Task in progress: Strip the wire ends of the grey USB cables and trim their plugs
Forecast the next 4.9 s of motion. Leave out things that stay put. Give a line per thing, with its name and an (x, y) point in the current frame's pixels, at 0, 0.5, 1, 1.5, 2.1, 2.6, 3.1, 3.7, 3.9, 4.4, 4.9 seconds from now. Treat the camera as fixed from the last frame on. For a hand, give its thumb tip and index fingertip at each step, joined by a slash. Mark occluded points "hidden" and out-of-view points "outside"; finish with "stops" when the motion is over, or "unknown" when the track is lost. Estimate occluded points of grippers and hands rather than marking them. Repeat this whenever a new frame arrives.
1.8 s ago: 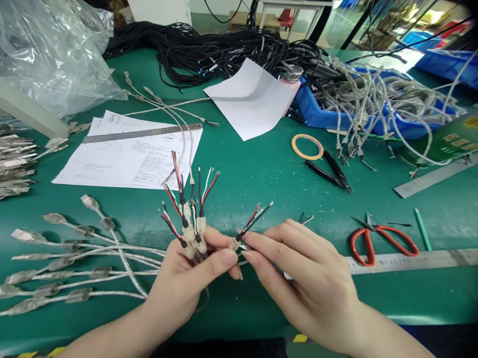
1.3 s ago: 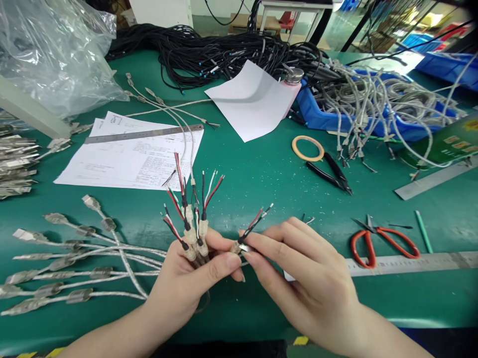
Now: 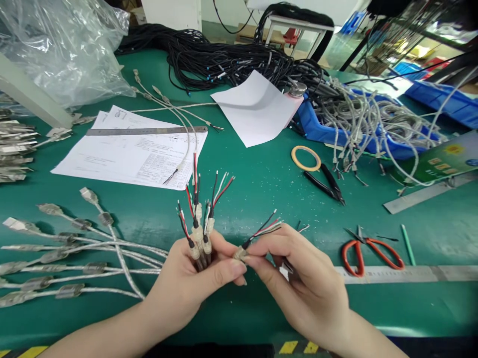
bunch of grey USB cables: (200, 254) (201, 256) (198, 246) (197, 246) (198, 247) (198, 247) (198, 248) (198, 243) (200, 244) (204, 252) (205, 257)
slim metal craft knife: (284, 265) (277, 260) (294, 231) (264, 235) (252, 250) (251, 249) (249, 249) (258, 242) (283, 243) (279, 248) (285, 258)
left hand: (245, 263)/(235, 260) (248, 265)/(237, 259) (235, 245)/(238, 251) (241, 248)/(234, 245) (240, 248)/(236, 244) (240, 250)/(236, 246) (240, 251)/(235, 248) (236, 241)/(235, 247) (235, 239)/(238, 253) (235, 254)/(243, 255) (237, 263)/(248, 259)
right hand: (257, 256)/(253, 259) (259, 267)/(261, 274) (273, 223)/(263, 226) (267, 251)/(247, 219) (255, 257)/(239, 236) (254, 255)/(239, 236) (254, 256)/(239, 231) (262, 250)/(247, 226) (261, 242)/(247, 224) (255, 255)/(249, 259) (257, 267)/(246, 279)

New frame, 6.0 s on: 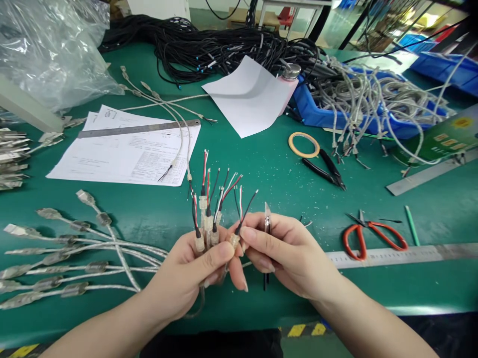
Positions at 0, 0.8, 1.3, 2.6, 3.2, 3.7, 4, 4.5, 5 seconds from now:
bunch of grey USB cables: (206, 244) (207, 239) (211, 241) (210, 247) (203, 242) (197, 243) stops
slim metal craft knife: (267, 247) (342, 205) (276, 221) (269, 228) (269, 232) (263, 251) (261, 251) (258, 246) (260, 261)
single grey USB cable: hidden hidden hidden (235, 245) (236, 250) (232, 253) (228, 256) (229, 263) (231, 258)
left hand: (237, 242)/(239, 255) (235, 232)/(230, 241) (236, 236)/(234, 240) (245, 249)/(232, 236) (227, 227)/(225, 234) (229, 236)/(229, 238) (227, 232)/(226, 240) (228, 234)/(227, 242) (226, 248)/(227, 246)
right hand: (244, 228)/(240, 241) (310, 192)/(310, 180) (250, 221)/(239, 225) (236, 235)/(235, 239) (236, 240)/(245, 245) (240, 246)/(230, 247) (234, 250)/(230, 257) (228, 252)/(230, 265) (241, 254)/(228, 256)

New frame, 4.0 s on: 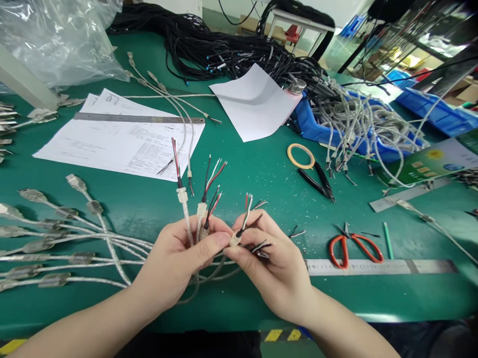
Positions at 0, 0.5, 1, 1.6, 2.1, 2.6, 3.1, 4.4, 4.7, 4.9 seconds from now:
bunch of grey USB cables: (197, 239) (199, 239) (199, 240) (197, 242) (197, 240) (198, 240) (199, 240) (211, 221) (219, 229) (224, 238)
slim metal craft knife: (260, 252) (258, 247) (259, 261) (256, 267) (259, 253) (256, 246) (259, 244) hidden hidden hidden
single grey USB cable: (228, 255) (228, 261) (231, 257) (231, 256) (229, 264) (228, 265) (227, 264) hidden hidden (179, 121)
left hand: (229, 231)/(226, 239) (228, 233)/(226, 240) (228, 246)/(228, 245) (231, 250)/(226, 247) (230, 239)/(223, 243) (233, 239)/(224, 243) (232, 239)/(225, 241) (224, 211)/(227, 229) (238, 225)/(236, 243) (244, 243)/(242, 261)
right hand: (233, 249)/(230, 255) (229, 251)/(229, 263) (239, 254)/(228, 254) (239, 253)/(227, 250) (230, 256)/(228, 270) (228, 255)/(227, 272) (225, 257)/(238, 268) unknown

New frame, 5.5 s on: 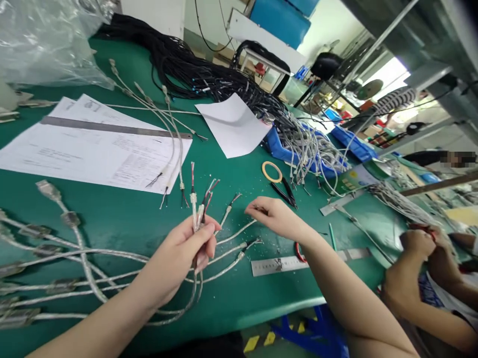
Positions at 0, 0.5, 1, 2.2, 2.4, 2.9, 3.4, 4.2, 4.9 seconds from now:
bunch of grey USB cables: (198, 234) (198, 239) (185, 232) (213, 251) (211, 249) (208, 247) (211, 245) (224, 258) (216, 250)
left hand: (214, 223)/(217, 231) (217, 223)/(219, 225) (207, 217)/(211, 218) (241, 256)/(231, 256) (239, 250)/(236, 245) (229, 238)/(224, 233) (228, 239)/(223, 246) (243, 261)/(226, 264) (236, 245)/(220, 247)
right hand: (248, 207)/(249, 215) (263, 231)/(253, 220) (229, 265)/(225, 254) (238, 247)/(235, 243) (243, 240)/(242, 235) (250, 237)/(247, 243) (246, 241)/(249, 244) (261, 229)/(250, 230) (260, 237)/(258, 245)

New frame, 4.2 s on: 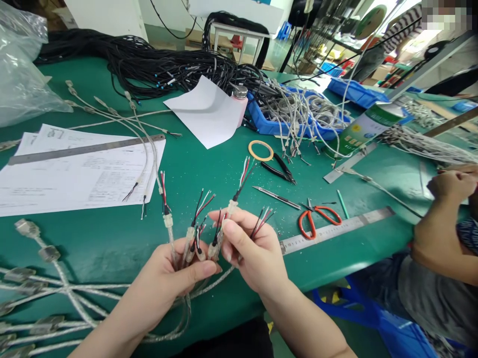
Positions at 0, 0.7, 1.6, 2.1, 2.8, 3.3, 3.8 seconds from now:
bunch of grey USB cables: (193, 261) (182, 254) (182, 253) (177, 250) (173, 251) stops
left hand: (218, 258)/(207, 263) (205, 243)/(195, 247) (209, 247)/(201, 250) (198, 236)/(196, 238) (195, 236)/(199, 240) (204, 244)/(192, 246) (200, 241)/(203, 248)
right hand: (226, 220)/(219, 224) (228, 229)/(236, 236) (209, 243)/(214, 238) (218, 236)/(211, 238) (215, 240)/(220, 241) stops

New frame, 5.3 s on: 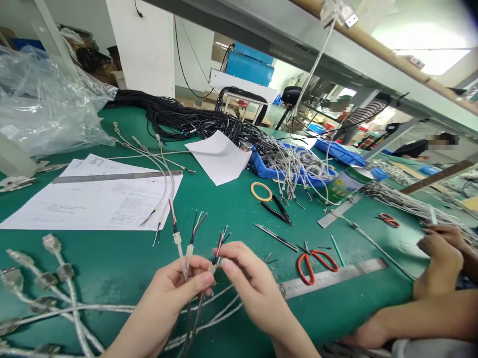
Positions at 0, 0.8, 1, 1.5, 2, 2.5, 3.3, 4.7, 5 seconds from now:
bunch of grey USB cables: (188, 276) (190, 280) (188, 277) (189, 277) (193, 275) (192, 274) (196, 274) stops
left hand: (215, 268)/(213, 271) (216, 268)/(207, 260) (214, 264)/(205, 253) (213, 264)/(198, 266) (215, 268)/(201, 269) (218, 269)/(202, 272) (221, 277)/(206, 276) (209, 262)/(211, 279) (205, 263)/(208, 280)
right hand: (227, 261)/(216, 256) (282, 186)/(280, 191) (266, 200)/(262, 204) (202, 258)/(196, 255) (213, 256)/(212, 252) (212, 262)/(211, 265) (212, 267)/(220, 272) (215, 261)/(221, 266) (219, 256)/(213, 242)

